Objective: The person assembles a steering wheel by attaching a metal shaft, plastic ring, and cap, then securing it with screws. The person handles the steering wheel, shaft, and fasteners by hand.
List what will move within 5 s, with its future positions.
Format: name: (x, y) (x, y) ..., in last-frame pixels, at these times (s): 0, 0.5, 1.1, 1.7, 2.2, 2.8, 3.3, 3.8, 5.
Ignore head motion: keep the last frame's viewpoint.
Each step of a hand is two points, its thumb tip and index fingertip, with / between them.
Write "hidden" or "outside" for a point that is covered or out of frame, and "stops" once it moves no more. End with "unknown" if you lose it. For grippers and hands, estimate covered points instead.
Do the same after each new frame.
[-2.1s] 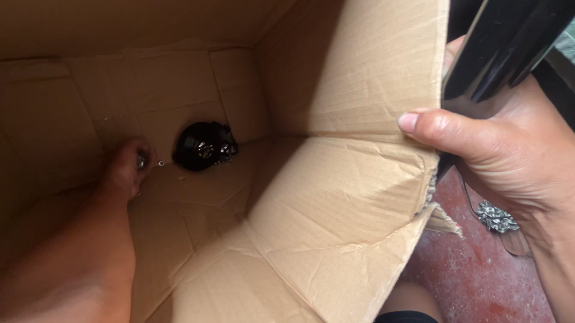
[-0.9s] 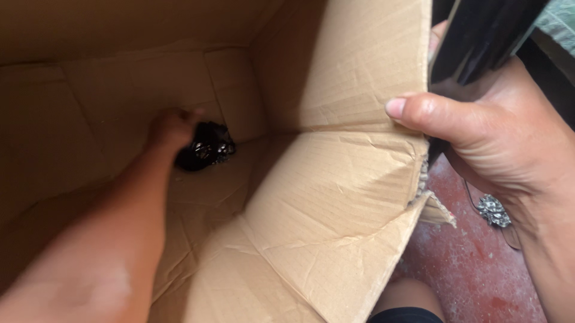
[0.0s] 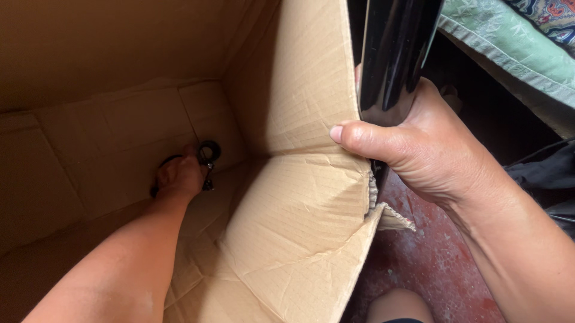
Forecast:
large brown cardboard box: (180, 161) (203, 152) (209, 148) (219, 145) (209, 150) (211, 152) (201, 156) (203, 157) (220, 139)
black metal shaft: (394, 72) (385, 76) (394, 74) (404, 76) (417, 80) (409, 83) (402, 85) (408, 84) (416, 80)
wide black plastic ring: (171, 175) (171, 174) (203, 160) (187, 158) (125, 173) (113, 192) (117, 209) (89, 200) (104, 152)
small black plastic cap: (208, 151) (212, 152) (216, 148) (219, 144) (174, 169) (154, 173) (153, 176) (176, 164) (164, 161)
left hand: (203, 166)/(192, 151) (195, 166)/(193, 157) (230, 152)/(230, 137) (209, 144)/(209, 152) (158, 170)/(154, 178) (141, 189)/(133, 196) (158, 186)/(140, 188) (127, 165)/(121, 176) (146, 154)/(146, 149)
right hand: (338, 131)/(336, 91) (339, 136)/(330, 89) (341, 126)/(332, 73) (351, 123)/(339, 76) (361, 123)/(358, 74) (357, 121)/(354, 81) (354, 126)/(354, 66) (359, 115)/(353, 60) (362, 116)/(358, 68)

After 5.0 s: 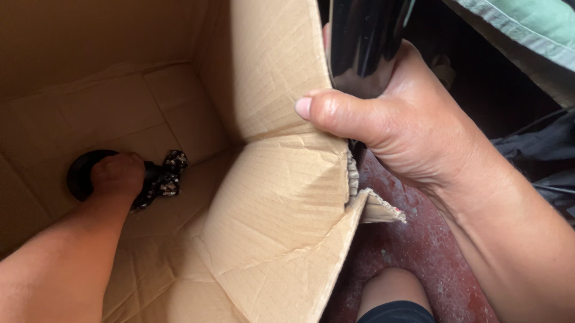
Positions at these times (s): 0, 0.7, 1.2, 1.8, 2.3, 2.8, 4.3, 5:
large brown cardboard box: (171, 153) (149, 160) (117, 154) (117, 154) (117, 154) (117, 154) (117, 154) (39, 148)
black metal shaft: (364, 54) (371, 56) outside hidden outside (541, 256) (414, 178) (414, 178)
wide black plastic ring: (90, 175) (123, 155) (118, 30) (542, 146) (431, 191) (386, 203) (374, 198) (374, 198)
small black plastic cap: (151, 175) (159, 118) outside outside (479, 165) (418, 183) (397, 184) (397, 184)
left hand: (130, 171)/(130, 166) (154, 124)/(139, 135) outside outside (476, 168)/(455, 170) (417, 184)/(403, 183) (412, 174)/(416, 164) (290, 203)/(278, 213)
right hand: (305, 107)/(302, 49) (317, 104)/(304, 48) outside outside (516, 235)/(527, 214) (446, 234)/(458, 226) (420, 208)/(415, 197) (260, 125)/(286, 70)

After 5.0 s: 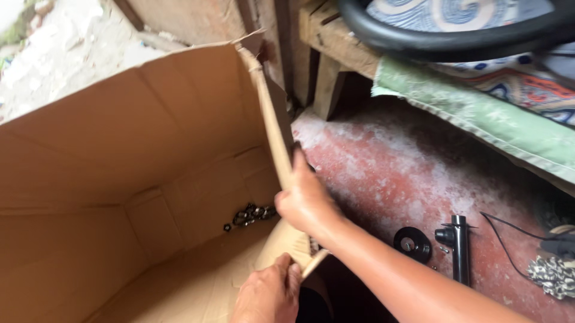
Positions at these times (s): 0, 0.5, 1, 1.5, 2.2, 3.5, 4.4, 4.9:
large brown cardboard box: (153, 188) (221, 190) (256, 209) (243, 222) (229, 240) (494, 234) stops
handful of metal screws: (237, 220) (237, 220) (237, 220) (227, 237) hidden hidden hidden (493, 241)
left hand: (294, 259)/(290, 262) (223, 238)/(221, 229) (229, 237)/(228, 231) (231, 241)/(232, 237) (233, 247)/(230, 239) (408, 187)/(415, 182) (439, 264)/(432, 258) (478, 227)/(469, 231)
right hand: (275, 198)/(303, 149) (321, 223)/(321, 193) (314, 240)/(316, 212) (304, 250)/(309, 224) (296, 264)/(303, 227) outside/(557, 316) outside outside

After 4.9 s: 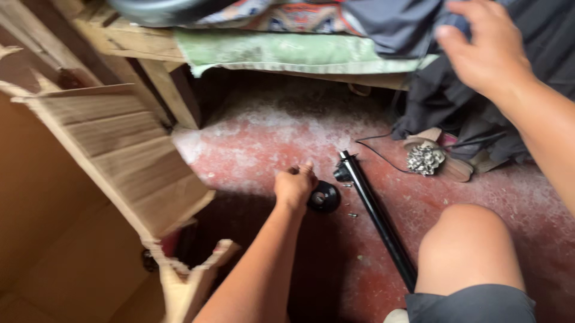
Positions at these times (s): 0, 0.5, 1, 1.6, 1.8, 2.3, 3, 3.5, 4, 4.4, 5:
handful of metal screws: (295, 170) hidden hidden (301, 151) (298, 155) (298, 178) (301, 188) (322, 184) (328, 177) (334, 200) (339, 200)
left hand: (311, 162)/(311, 170) (331, 145)/(336, 147) (320, 141)/(321, 138) (308, 145)/(310, 143) (305, 150)/(305, 145) (302, 174)/(303, 167) (307, 183)/(308, 178) (319, 175)/(326, 170) (330, 174)/(338, 170) (333, 190)/(337, 188) (339, 188)/(336, 183)
right hand: (444, 33)/(453, 11) (427, 67)/(420, 25) (404, 69)/outside (400, 62)/(405, 25) (397, 64)/(400, 31) (402, 57)/(408, 28) (407, 128)/(411, 105) (357, 190)/(350, 192) (339, 185)/(333, 175) (341, 200)/(335, 193) (342, 199)/(337, 185)

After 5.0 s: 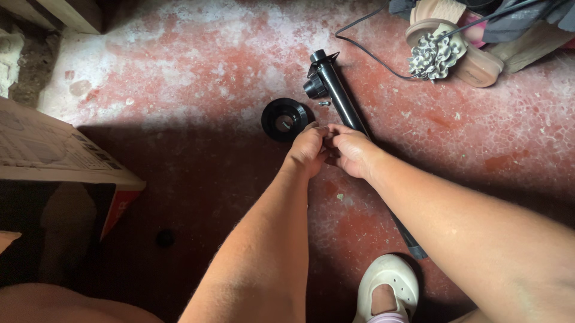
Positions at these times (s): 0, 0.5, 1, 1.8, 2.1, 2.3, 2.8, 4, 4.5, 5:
black metal shaft: (368, 151) (366, 152) (397, 137) (418, 155) stops
black steering wheel: hidden hidden hidden hidden hidden hidden outside outside (271, 144) (281, 153)
left hand: (327, 128)/(324, 121) (314, 146)/(311, 143) (322, 151)/(323, 140) outside outside outside outside/(23, 74) (81, 113)/(128, 120) (195, 230)/(193, 230) (202, 206)/(198, 211)
right hand: (331, 143)/(325, 124) (361, 163)/(372, 137) (390, 150)/(402, 124) (349, 100)/(343, 83) outside unknown

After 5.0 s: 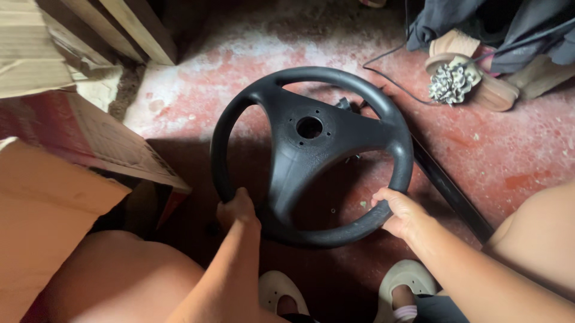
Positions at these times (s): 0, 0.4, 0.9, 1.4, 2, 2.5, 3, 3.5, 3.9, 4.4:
wide black plastic ring: (310, 127) (310, 127) (310, 127) (310, 127) (310, 127) (316, 132) (384, 164) (400, 163) (413, 163) (419, 177)
black steering wheel: (312, 148) (299, 153) (323, 148) (321, 147) (296, 126) (295, 103) (296, 115) (295, 124) (288, 142) (282, 143)
left hand: (241, 190)/(236, 196) (230, 190)/(224, 195) (269, 205)/(251, 205) (266, 203)/(254, 202) (294, 175)/(245, 138) (292, 148)/(236, 121) (295, 163)/(244, 128) (295, 176)/(250, 137) (283, 191)/(242, 151) (275, 194)/(236, 153)
right hand: (374, 194)/(381, 191) (357, 204)/(362, 202) (378, 194)/(378, 203) (372, 197)/(376, 202) (371, 158)/(368, 165) (316, 166)/(303, 136) (383, 189)/(367, 173) (399, 195)/(384, 177) (410, 185)/(393, 168) (374, 143)/(359, 118)

